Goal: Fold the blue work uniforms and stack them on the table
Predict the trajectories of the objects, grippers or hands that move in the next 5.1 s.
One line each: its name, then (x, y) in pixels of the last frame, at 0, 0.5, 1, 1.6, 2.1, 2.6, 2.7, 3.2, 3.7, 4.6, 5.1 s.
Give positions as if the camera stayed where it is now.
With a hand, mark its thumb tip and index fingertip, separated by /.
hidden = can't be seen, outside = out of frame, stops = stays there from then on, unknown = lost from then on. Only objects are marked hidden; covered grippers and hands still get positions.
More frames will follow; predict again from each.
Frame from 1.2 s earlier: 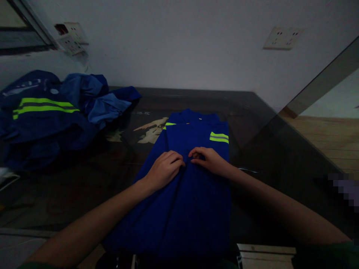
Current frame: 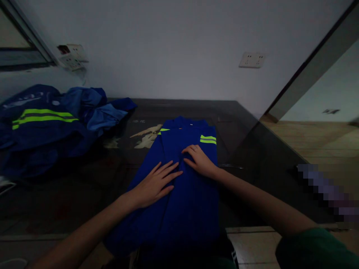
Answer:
blue work shirt with reflective stripes: (177, 183) (182, 178) (188, 171) stops
left hand: (173, 186)/(183, 172) (183, 180)/(190, 168) (188, 159)/(190, 150) (186, 159)/(190, 153) (193, 143)/(191, 149) (193, 149)/(190, 152) (193, 150)/(190, 151) (192, 150)/(188, 152) (189, 156)/(187, 150) (189, 201)/(201, 178) (193, 203)/(201, 176)
right hand: (185, 157)/(182, 152) (196, 143)/(194, 135) (190, 140)/(190, 142) (184, 146)/(185, 148) (199, 141)/(194, 138) (197, 143)/(193, 140) (197, 143)/(193, 140) (195, 145)/(192, 141) (189, 147)/(186, 141) (188, 150)/(186, 148) (188, 151)/(180, 140)

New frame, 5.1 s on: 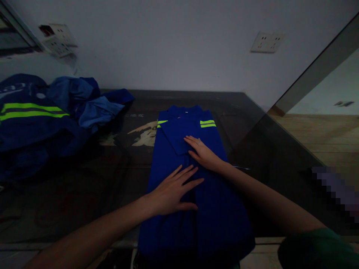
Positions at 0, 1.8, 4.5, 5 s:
blue work shirt with reflective stripes: (191, 176) (195, 198) (201, 182) (200, 179)
left hand: (196, 212)/(205, 181) outside/(163, 250) (169, 129)/(167, 131) unknown
right hand: (190, 151)/(182, 139) (234, 262)/(229, 240) (216, 128)/(217, 132) (217, 132)/(219, 130)

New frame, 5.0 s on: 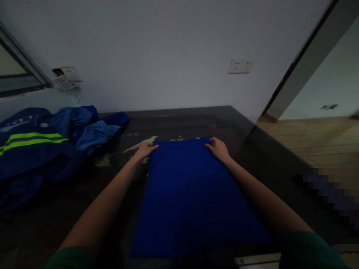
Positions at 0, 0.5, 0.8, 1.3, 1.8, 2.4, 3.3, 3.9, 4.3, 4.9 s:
right hand: (206, 144)/(209, 143) (207, 144)/(202, 140) (199, 142)/(196, 138) (195, 151)/(196, 143) (211, 152)/(210, 143) (254, 226)/(244, 205) (255, 227)/(245, 210) (195, 206)/(197, 186) (227, 204)/(231, 185) (200, 182)/(201, 166)

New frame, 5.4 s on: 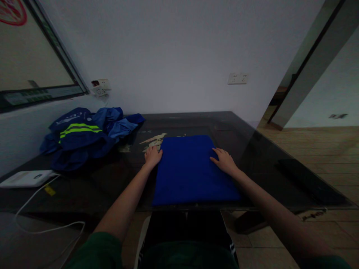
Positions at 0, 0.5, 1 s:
left hand: (162, 149)/(157, 145) (165, 139)/(165, 142) (163, 139)/(164, 142)
right hand: (211, 156)/(212, 148) (211, 139)/(210, 140) (207, 137)/(209, 139)

